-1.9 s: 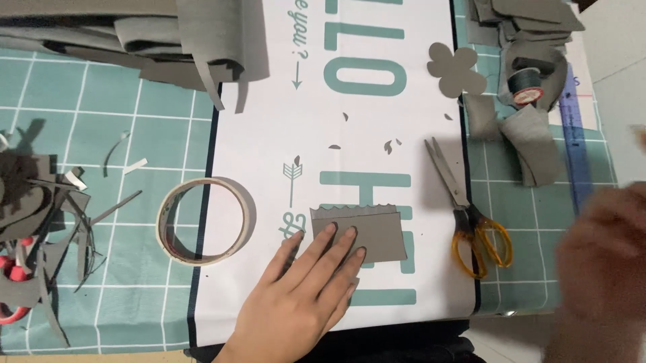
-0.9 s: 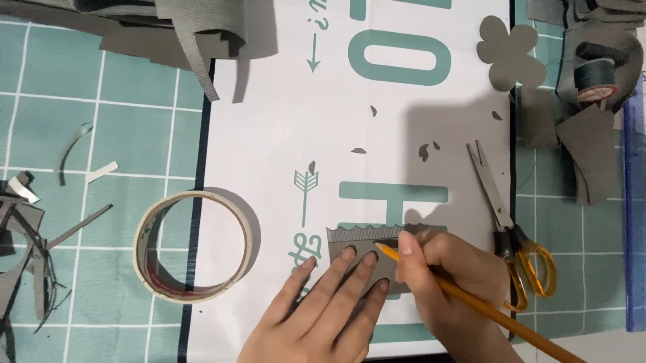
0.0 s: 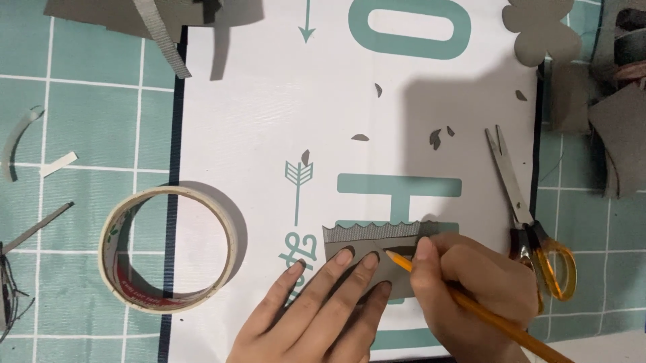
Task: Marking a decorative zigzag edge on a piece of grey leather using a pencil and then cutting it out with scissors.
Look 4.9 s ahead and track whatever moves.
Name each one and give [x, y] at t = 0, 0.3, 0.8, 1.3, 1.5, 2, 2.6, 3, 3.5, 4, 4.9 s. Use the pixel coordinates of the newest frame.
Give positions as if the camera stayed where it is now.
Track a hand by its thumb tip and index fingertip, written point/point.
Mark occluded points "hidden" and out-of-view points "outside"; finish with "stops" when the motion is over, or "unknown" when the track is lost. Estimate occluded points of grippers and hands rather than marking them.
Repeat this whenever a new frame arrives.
orange pencil: [482, 313] [485, 302] [488, 291] [485, 295] [478, 295] [463, 289] [457, 286] [463, 287] [470, 283] [594, 324] outside
orange-handled scissors: [525, 222] [525, 222] [525, 222] [525, 222] [525, 222] [525, 222] [525, 222] [525, 222] [525, 222] [525, 222] [548, 247]
grey leather rectangle with zigzag edge: [387, 264] [387, 264] [387, 264] [387, 264] [387, 264] [387, 264] [387, 264] [387, 264] [387, 264] [392, 271] [402, 291]
left hand: [375, 300]/[385, 293] [377, 293]/[384, 292] [376, 295]/[384, 292] [377, 296]/[385, 293] [379, 294]/[382, 293] [377, 293]/[383, 291] [376, 291]/[380, 292] [377, 294]/[383, 290] [375, 288]/[382, 289] [393, 330]/[389, 295] [419, 355]/[403, 341]
right hand: [421, 239]/[442, 295] [434, 235]/[457, 295] [443, 226]/[454, 286] [441, 231]/[462, 296] [434, 238]/[460, 300] [412, 239]/[434, 290] [413, 239]/[434, 293] [432, 239]/[462, 298] [448, 228]/[461, 291] unknown

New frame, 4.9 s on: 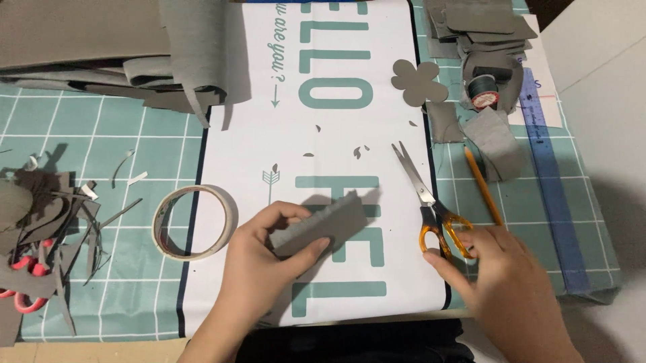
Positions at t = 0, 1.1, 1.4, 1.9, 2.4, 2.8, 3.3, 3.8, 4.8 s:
orange-handled scissors: [431, 207] [441, 233] [447, 237] [438, 247] [467, 315] [486, 320] [444, 325] [466, 334] [457, 329]
grey leather rectangle with zigzag edge: [325, 225] [353, 263] [351, 257] [356, 255] [339, 251] [330, 250] [352, 257] [355, 269] [349, 267]
left hand: [322, 242]/[311, 231] [344, 243]/[343, 246] [341, 240]/[338, 246] [343, 245]/[318, 278] [324, 249]/[284, 282] [318, 250]/[266, 283] [331, 257]/[329, 286] [336, 258]/[284, 288] [328, 250]/[283, 288]
right hand: [434, 261]/[458, 237] [383, 281]/[399, 275] [382, 278]/[403, 278] [391, 292]/[402, 287] outside/[494, 337] [496, 356]/[519, 337] outside/[463, 346] [445, 350]/[480, 349] [451, 356]/[477, 356]

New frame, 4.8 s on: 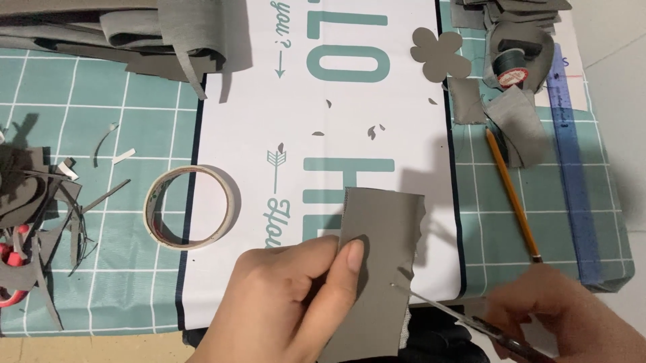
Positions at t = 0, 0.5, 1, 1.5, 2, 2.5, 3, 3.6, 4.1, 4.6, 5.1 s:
orange-handled scissors: [478, 326] [479, 336] [480, 334] [454, 280] [456, 294] [454, 292] [458, 299] [455, 308] [453, 309] [445, 311] [431, 312]
grey leather rectangle with zigzag edge: [378, 272] [379, 275] [382, 275] [374, 205] [372, 211] [370, 220] [377, 228] [379, 232] [379, 235] [376, 233] [374, 227]
left hand: [355, 255]/[302, 301] [353, 261]/[295, 303] [355, 262]/[296, 303] [356, 196]/[310, 235] [359, 196]/[354, 243] [357, 206]/[334, 253] [361, 216]/[297, 247] [361, 222]/[299, 252] [361, 226]/[300, 256] [354, 225]/[315, 268] [352, 222]/[311, 269]
right hand: [480, 361]/[502, 356] outside/[527, 358] outside/[520, 358] [456, 310]/[487, 307] [456, 317]/[461, 309] [450, 323]/[481, 322] [449, 331]/[486, 328] [445, 335]/[497, 332] [445, 339]/[483, 336] [439, 344]/[464, 346] [427, 343]/[445, 344]

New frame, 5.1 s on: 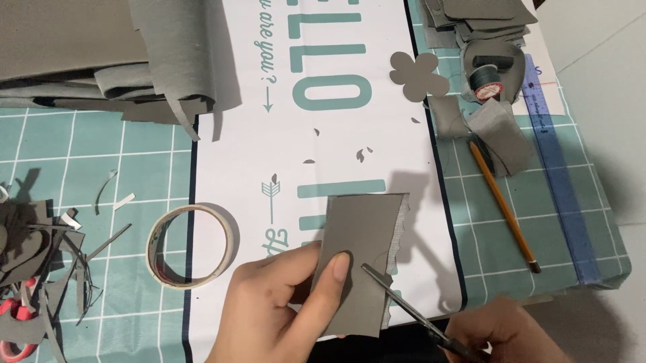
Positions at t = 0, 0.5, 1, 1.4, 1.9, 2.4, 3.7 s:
orange-handled scissors: [434, 333] [426, 333] [415, 329] [411, 325] [430, 332] [429, 332] [418, 336]
grey leather rectangle with zigzag edge: [362, 264] [358, 263] [356, 257] [353, 253] [362, 274] [367, 277] [359, 276]
left hand: [341, 262]/[306, 312] [341, 266]/[304, 313] [340, 263]/[303, 316] [338, 263]/[298, 315] [349, 278]/[289, 320] [357, 278]/[323, 330] [348, 277]/[310, 327]
right hand: outside outside [419, 362]/[424, 354] [422, 332]/[417, 328] outside outside outside

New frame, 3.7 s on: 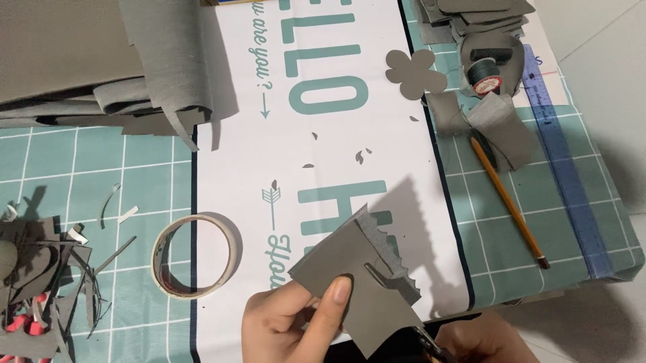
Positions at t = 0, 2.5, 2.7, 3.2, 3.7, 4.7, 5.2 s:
orange-handled scissors: [424, 338] hidden [448, 355] [444, 357] [450, 362] [438, 362] outside
grey leather rectangle with zigzag edge: [357, 282] [371, 339] [369, 337] [362, 344] [369, 354] [376, 333] [376, 332]
left hand: [346, 283]/[310, 335] [359, 292]/[365, 280] [352, 291]/[360, 273] [358, 302]/[368, 287] [358, 328]/[363, 318] [359, 304]/[362, 294] [358, 299]/[363, 293]

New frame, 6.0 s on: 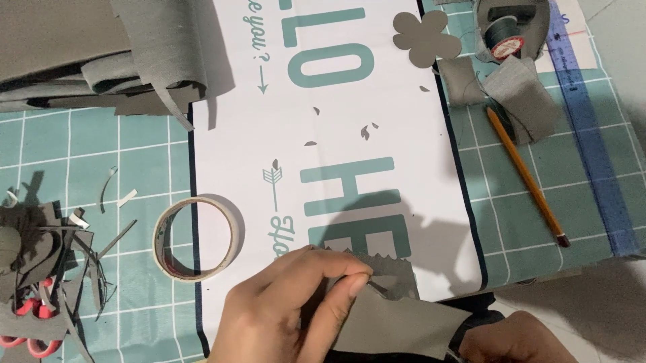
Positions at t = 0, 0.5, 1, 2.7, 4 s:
orange-handled scissors: [452, 354] [444, 346] [437, 340] [406, 325] [490, 204]
grey leather rectangle with zigzag edge: [387, 310] [390, 305] [392, 289] [380, 269] [379, 243]
left hand: [356, 275]/[365, 271] [354, 275]/[365, 274] [355, 260]/[366, 261] [351, 253]/[353, 235] [382, 205]/[375, 191]
right hand: outside outside [463, 343]/[474, 345] [406, 353]/[399, 340] [497, 244]/[519, 242]

